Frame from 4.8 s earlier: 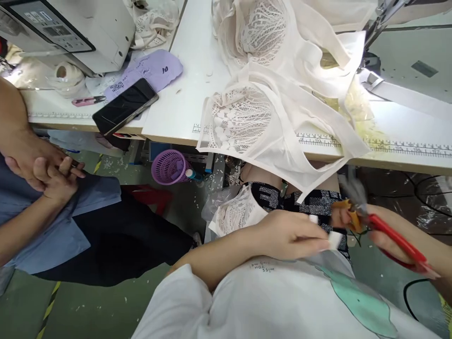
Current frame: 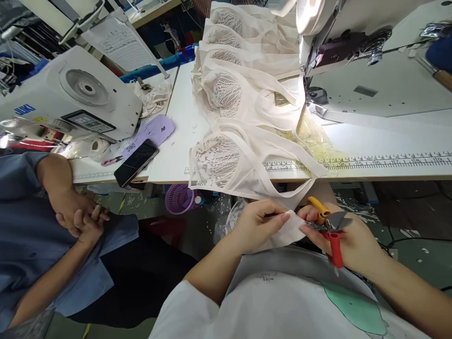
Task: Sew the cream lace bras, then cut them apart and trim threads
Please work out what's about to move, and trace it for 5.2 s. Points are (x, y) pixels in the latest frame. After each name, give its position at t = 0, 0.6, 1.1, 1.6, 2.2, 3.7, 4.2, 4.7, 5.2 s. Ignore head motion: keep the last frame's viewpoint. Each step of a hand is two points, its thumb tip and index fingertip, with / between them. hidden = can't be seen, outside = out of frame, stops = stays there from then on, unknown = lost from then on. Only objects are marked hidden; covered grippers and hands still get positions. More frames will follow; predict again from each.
red and orange handled scissors: (331, 227) hidden hidden (329, 245) (346, 249) hidden hidden (346, 197) (402, 233)
cream lace bra: (272, 231) hidden hidden (256, 238) (267, 231) (288, 227) (259, 242) (279, 243) hidden
cream lace bra: (240, 162) (240, 162) (240, 162) (240, 162) (240, 162) (240, 162) (240, 162) (243, 164) (253, 221)

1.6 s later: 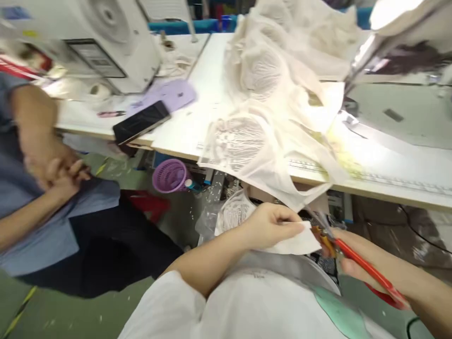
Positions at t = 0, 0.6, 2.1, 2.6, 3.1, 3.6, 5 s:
red and orange handled scissors: (339, 245) (349, 252) hidden hidden (363, 204) (413, 245) (369, 259)
cream lace bra: (261, 228) (275, 223) (290, 224) (272, 231) (282, 237) hidden hidden
cream lace bra: (260, 151) (260, 151) (260, 151) (260, 151) (263, 152) (261, 211) (293, 230)
left hand: (309, 228)/(304, 235) (314, 216)/(304, 224) (292, 246)/(293, 212) (237, 243)/(250, 231) (239, 127)/(238, 112) (195, 198)/(199, 202) (316, 221)/(330, 206)
right hand: (350, 273)/(336, 267) (340, 267)/(347, 265) unknown

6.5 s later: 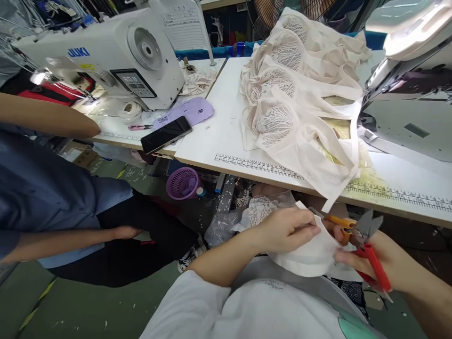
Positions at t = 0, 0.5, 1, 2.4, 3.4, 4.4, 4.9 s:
red and orange handled scissors: (362, 241) (372, 252) (379, 234) (395, 270) (348, 238) (347, 242) (346, 244)
cream lace bra: (300, 250) (313, 242) (321, 250) (325, 257) (287, 253) (312, 242) (302, 253)
left hand: (316, 231)/(312, 238) (316, 222)/(309, 224) (326, 231)/(319, 229) (330, 235)/(325, 238) (287, 226)/(282, 231) (325, 245)/(328, 237) (332, 238)/(307, 236)
right hand: (334, 255)/(340, 247) (341, 243)/(351, 248) (349, 242)/(352, 244) (357, 265)/(368, 269) (312, 240)/(317, 245) unknown

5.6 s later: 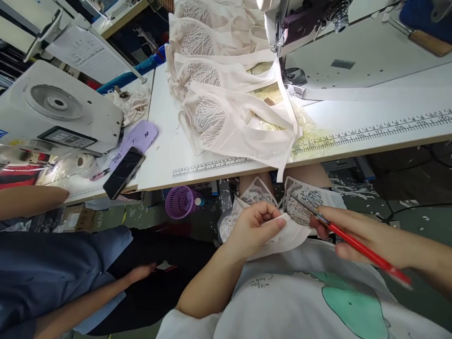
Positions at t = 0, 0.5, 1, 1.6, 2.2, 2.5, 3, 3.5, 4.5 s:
red and orange handled scissors: (319, 213) (330, 213) (341, 220) (373, 233) (379, 235) (376, 231) (373, 229) (382, 217) (357, 225)
cream lace bra: (275, 237) (272, 236) (272, 240) (292, 234) (290, 232) (288, 231) (289, 231) (285, 226) (279, 231)
left hand: (293, 220)/(278, 222) (287, 214)/(272, 216) (295, 212)/(281, 211) (325, 214)/(309, 218) (323, 205)/(312, 210) (323, 204)/(311, 209) (319, 203)/(310, 209) (310, 198)/(295, 201) (297, 211)/(287, 210)

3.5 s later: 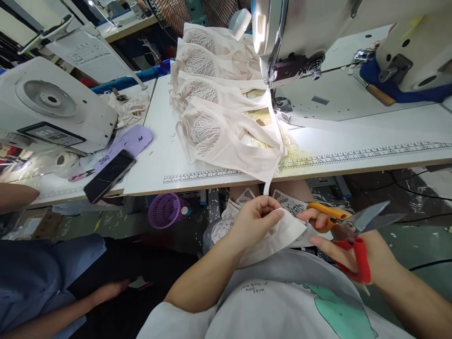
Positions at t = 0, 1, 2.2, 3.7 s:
red and orange handled scissors: (350, 231) (330, 238) (322, 236) (354, 233)
cream lace bra: (270, 237) (265, 242) (265, 234) (276, 226)
left hand: (292, 212)/(280, 214) (281, 223)/(272, 222) (236, 259)/(243, 253) (234, 247)/(238, 231)
right hand: (311, 235)/(320, 231) (296, 232)/(302, 232) (328, 234)/(337, 244) (348, 235)/(345, 233)

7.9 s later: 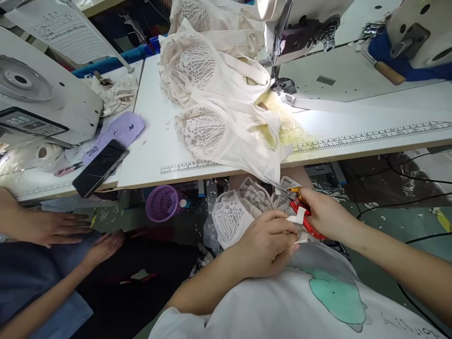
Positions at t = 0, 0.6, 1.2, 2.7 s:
red and orange handled scissors: (298, 202) (321, 215) (319, 218) (309, 221)
left hand: (299, 247)/(301, 251) (298, 237)/(297, 243) (292, 233)/(293, 236) (282, 225)/(276, 223)
right hand: (301, 215)/(304, 209) (300, 226)/(305, 216) (296, 224)/(302, 219) (285, 228)/(297, 224)

